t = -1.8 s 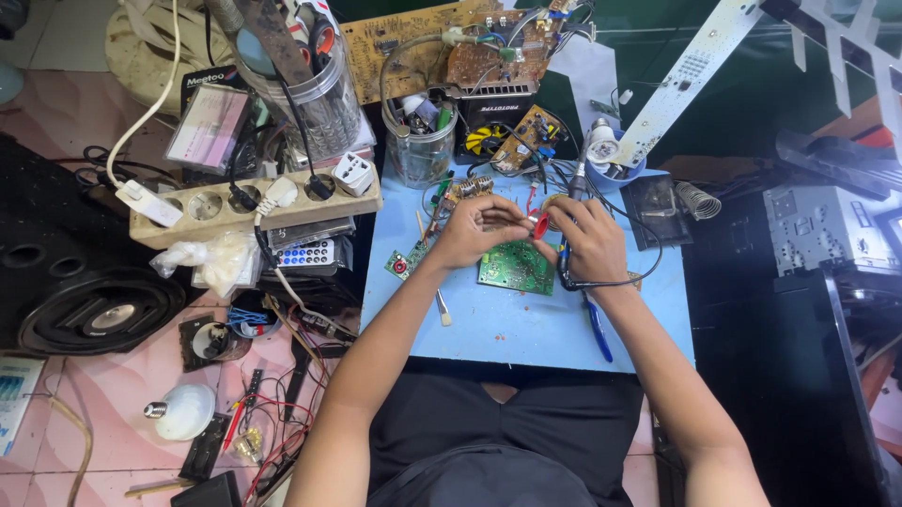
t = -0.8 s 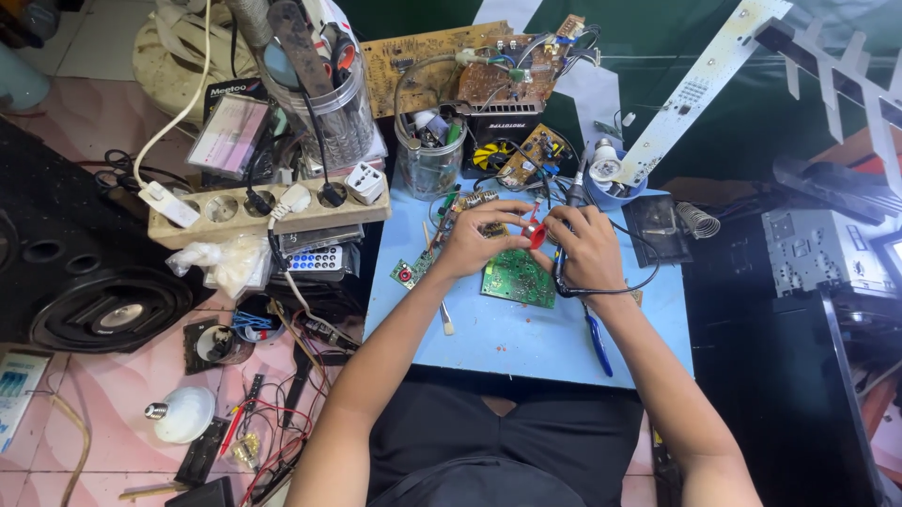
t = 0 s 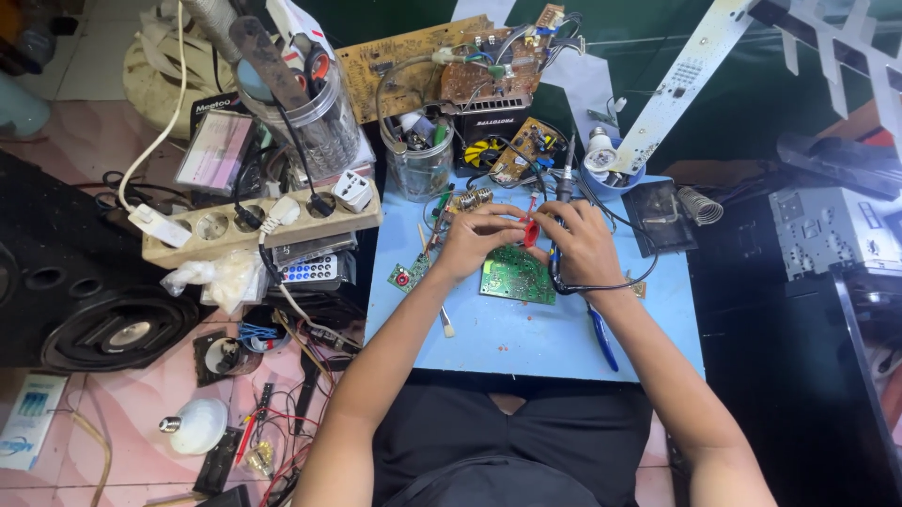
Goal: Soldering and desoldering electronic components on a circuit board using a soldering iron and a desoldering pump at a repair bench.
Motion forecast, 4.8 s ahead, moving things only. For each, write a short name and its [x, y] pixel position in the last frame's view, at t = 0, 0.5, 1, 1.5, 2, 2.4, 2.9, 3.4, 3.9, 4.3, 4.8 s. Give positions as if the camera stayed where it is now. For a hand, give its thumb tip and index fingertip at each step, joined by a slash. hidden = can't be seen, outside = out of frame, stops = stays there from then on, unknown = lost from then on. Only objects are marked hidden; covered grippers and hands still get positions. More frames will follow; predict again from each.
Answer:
red solder wire spool: [530, 232] [529, 237] [524, 246] [523, 257] [532, 238] [505, 213] [500, 215] [491, 212] [485, 222] [488, 214] [490, 235]
blue soldering iron: [561, 218] [556, 223] [557, 226] [556, 231] [569, 230] [587, 223] [665, 194] [650, 197] [629, 205] [595, 217] [596, 215]
left hand: [525, 234]/[523, 224] [525, 236]/[519, 227] [521, 233]/[518, 226] [526, 238]/[522, 236] [530, 245]/[525, 219] [513, 223]/[514, 203] [502, 212]/[508, 203] [494, 209]/[502, 200] [487, 216]/[496, 207] [488, 210]/[497, 201] [493, 228]/[505, 226]
right hand: [521, 244]/[534, 218] [527, 244]/[530, 222] [527, 252]/[529, 229] [523, 262]/[535, 240] [522, 254]/[544, 231] [541, 233]/[562, 204] [654, 185]/[668, 186] [653, 189]/[657, 188] [611, 208]/[629, 194] [586, 219]/[587, 212] [590, 211]/[585, 208]

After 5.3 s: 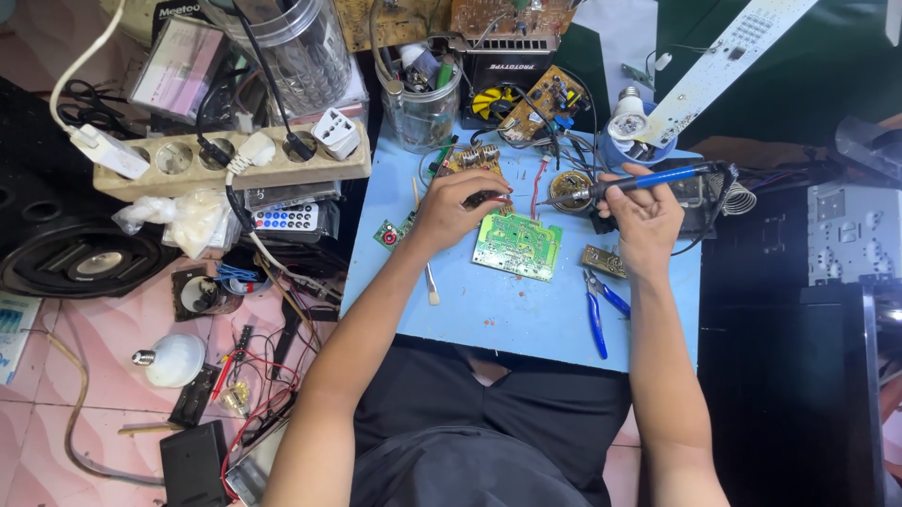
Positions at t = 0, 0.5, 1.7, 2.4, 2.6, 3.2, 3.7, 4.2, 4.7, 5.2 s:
red solder wire spool: [493, 203] [501, 204] [499, 202] [481, 214] [483, 219] [486, 209] [488, 221] stops
blue soldering iron: [631, 183] [634, 182] [602, 193] [592, 199] [599, 198] [595, 199] [590, 202] [582, 204] stops
left hand: [502, 200]/[508, 192] [510, 205]/[514, 200] [500, 201]/[508, 195] [492, 213]/[501, 215] [495, 216]/[503, 217] [492, 208]/[506, 201] [498, 223]/[504, 218] stops
right hand: [611, 188]/[624, 169] [617, 183]/[630, 173] [589, 193]/[602, 182] [580, 197]/[594, 187] [585, 195]/[597, 186] [582, 196]/[596, 190] [576, 200]/[590, 192] [564, 207]/[578, 198] stops

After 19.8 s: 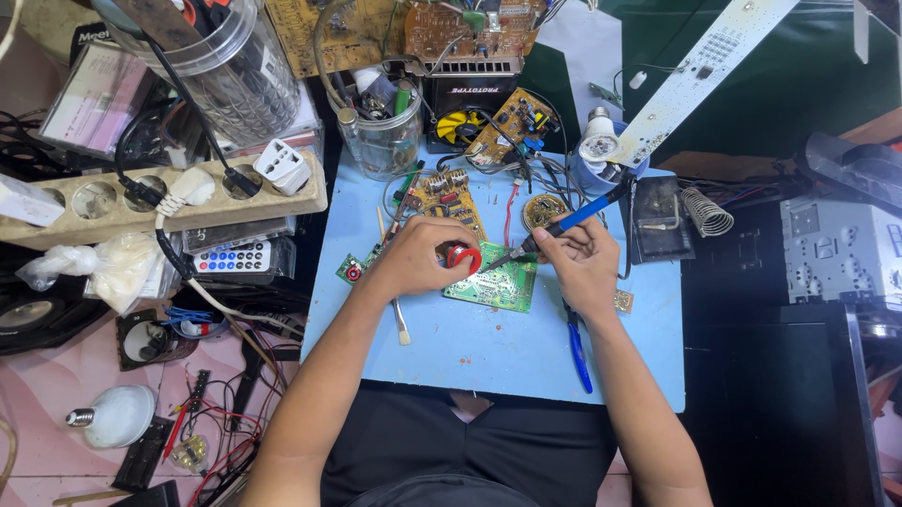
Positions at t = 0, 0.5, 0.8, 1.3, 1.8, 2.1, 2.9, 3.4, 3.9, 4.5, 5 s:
red solder wire spool: [464, 258] [466, 259] [466, 260] [468, 260] [467, 260] [467, 260] [467, 258] [467, 260] [469, 258] [466, 253] [469, 217]
left hand: [472, 260]/[478, 252] [473, 260]/[479, 254] [473, 261]/[479, 255] [476, 261]/[482, 255] [475, 261]/[481, 255] [474, 260]/[481, 254] [474, 260]/[481, 254] [475, 261]/[482, 255] [475, 259]/[482, 254] [470, 251]/[482, 245] [463, 220]/[466, 209]

